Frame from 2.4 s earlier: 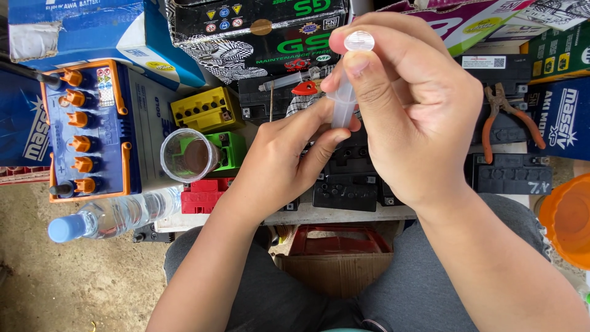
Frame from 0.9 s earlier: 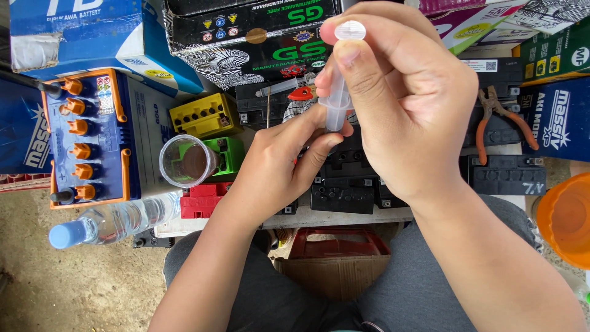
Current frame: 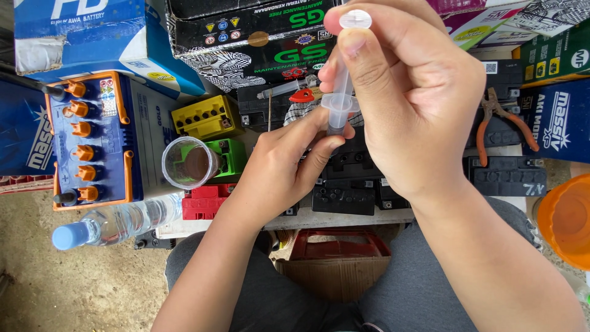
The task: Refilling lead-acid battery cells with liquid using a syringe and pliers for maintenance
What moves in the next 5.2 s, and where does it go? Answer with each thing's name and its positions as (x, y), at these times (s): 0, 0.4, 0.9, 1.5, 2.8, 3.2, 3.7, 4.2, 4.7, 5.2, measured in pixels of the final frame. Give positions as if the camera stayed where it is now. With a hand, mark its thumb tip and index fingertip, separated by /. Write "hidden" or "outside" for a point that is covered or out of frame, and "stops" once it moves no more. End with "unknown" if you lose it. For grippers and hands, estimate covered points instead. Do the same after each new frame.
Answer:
left hand: (338, 142)/(345, 122) (338, 142)/(344, 121) (338, 142)/(345, 122) (338, 142)/(344, 128) (339, 145)/(345, 131) (338, 147)/(345, 135) (338, 154)/(346, 122) stops
right hand: (353, 34)/(330, 28) (356, 24)/(329, 21) (359, 12)/(329, 23) (358, 11)/(325, 12) (369, 12)/(352, 28) (367, 14)/(351, 29) (371, 12)/(354, 29) stops

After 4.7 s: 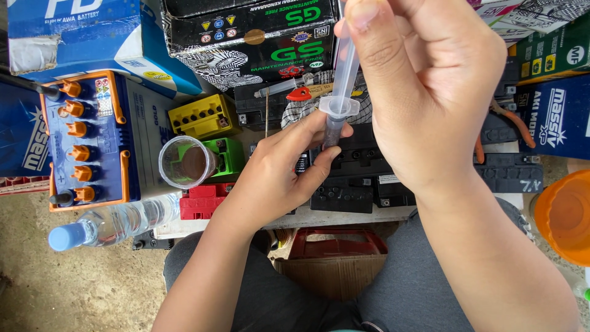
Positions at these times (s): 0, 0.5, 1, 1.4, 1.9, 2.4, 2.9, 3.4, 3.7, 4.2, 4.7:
large clear syringe with needle: (341, 97) (341, 96) (342, 96) (341, 98) (349, 104) (390, 106) (404, 115) (294, 192) (252, 217) (248, 207) (252, 197)
left hand: (335, 152)/(340, 119) (335, 152)/(339, 116) (335, 153)/(341, 116) (334, 151)/(338, 112) (336, 159)/(328, 108) (264, 131)/(264, 85) (240, 184)/(270, 204) (246, 191)/(274, 168) (216, 189)/(251, 177) (213, 187)/(246, 177) (216, 179)/(251, 171)
right hand: (366, 6)/(345, 25) (365, 5)/(346, 25) (365, 5)/(346, 24) (365, 17)/(345, 18) (326, 135)/(316, 107) (359, 123)/(359, 89) (391, 122)/(388, 100) (303, 211)/(287, 181) (275, 331)/(250, 197) (313, 264)/(247, 194) (319, 246)/(250, 189)

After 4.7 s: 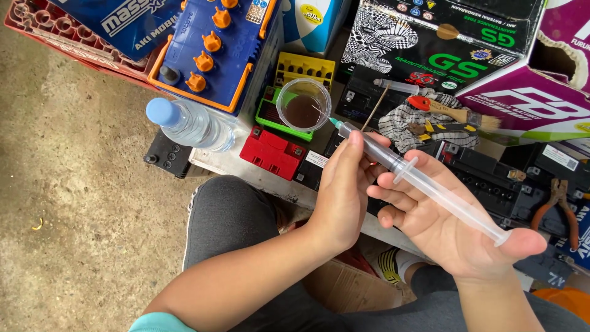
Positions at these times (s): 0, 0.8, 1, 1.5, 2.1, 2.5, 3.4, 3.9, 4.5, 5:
large clear syringe with needle: (404, 169) (380, 148) (378, 149) (373, 151) (372, 153) (372, 153) (375, 156) (376, 156) (374, 155) (369, 154)
left hand: (355, 136)/(386, 146) (339, 128)/(368, 133) (337, 130)/(368, 137) (335, 133)/(368, 140) (338, 135)/(369, 142) (337, 136)/(370, 142) stops
right hand: (541, 239)/(407, 160) (505, 196)/(374, 130) (489, 196)/(375, 135) (481, 196)/(372, 140) (474, 199)/(372, 143) (473, 199)/(374, 144) (479, 194)/(375, 144) (479, 192)/(380, 145) (471, 191)/(379, 147) (449, 199)/(376, 149)

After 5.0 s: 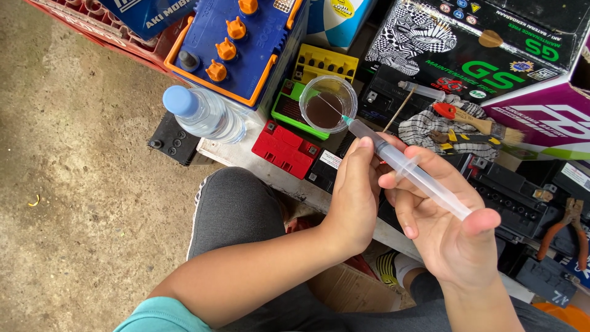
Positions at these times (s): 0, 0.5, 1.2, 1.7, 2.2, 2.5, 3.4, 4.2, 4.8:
right hand: (495, 221)/(406, 156) (466, 230)/(402, 158) (467, 225)/(405, 158) (469, 221)/(406, 158) (466, 218)/(405, 160) (464, 219)/(406, 161) (460, 214)/(410, 162) (453, 218)/(410, 167) (454, 215)/(411, 168)

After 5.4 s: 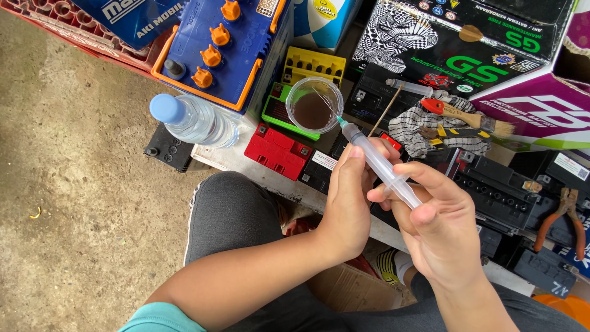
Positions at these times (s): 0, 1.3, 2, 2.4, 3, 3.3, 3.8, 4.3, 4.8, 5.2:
large clear syringe with needle: (373, 156) (373, 155) (372, 155) (372, 155) (371, 155) (372, 154) (397, 146) outside outside outside
left hand: (357, 150)/(388, 158) (359, 152)/(389, 159) (359, 152)/(390, 161) (361, 153)/(392, 162) (362, 153)/(391, 162) (361, 152)/(392, 160) (380, 146)/(406, 149) (423, 174)/(425, 200) (422, 151)/(425, 178) (425, 154)/(426, 180)
right hand: (427, 214)/(397, 171) (422, 207)/(400, 173) (422, 200)/(402, 173) (420, 198)/(401, 174) (417, 196)/(403, 174) (414, 195)/(401, 174) (428, 180)/(428, 151) outside outside outside

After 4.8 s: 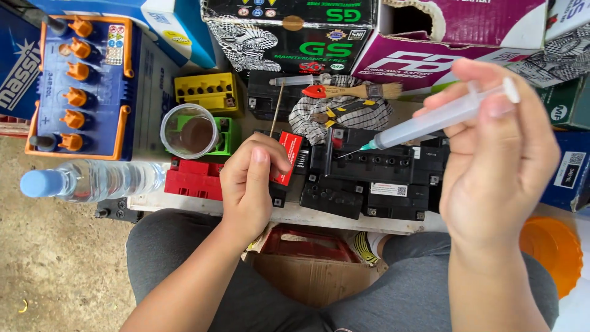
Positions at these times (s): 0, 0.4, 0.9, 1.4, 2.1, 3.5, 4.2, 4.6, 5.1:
large clear syringe with needle: (431, 121) (401, 127) (367, 128) (360, 122) (347, 137) (361, 117) stops
left hand: (260, 151)/(286, 171) (272, 151)/(295, 171) (332, 151)/(341, 105) (357, 147)/(367, 120) (347, 157)/(353, 127) (352, 145)/(362, 113) stops
right hand: (495, 100)/(460, 71) (440, 111)/(413, 84) (381, 122)/(377, 104) (370, 118)/(355, 99) (359, 136)/(341, 120) (380, 103)/(367, 84) stops

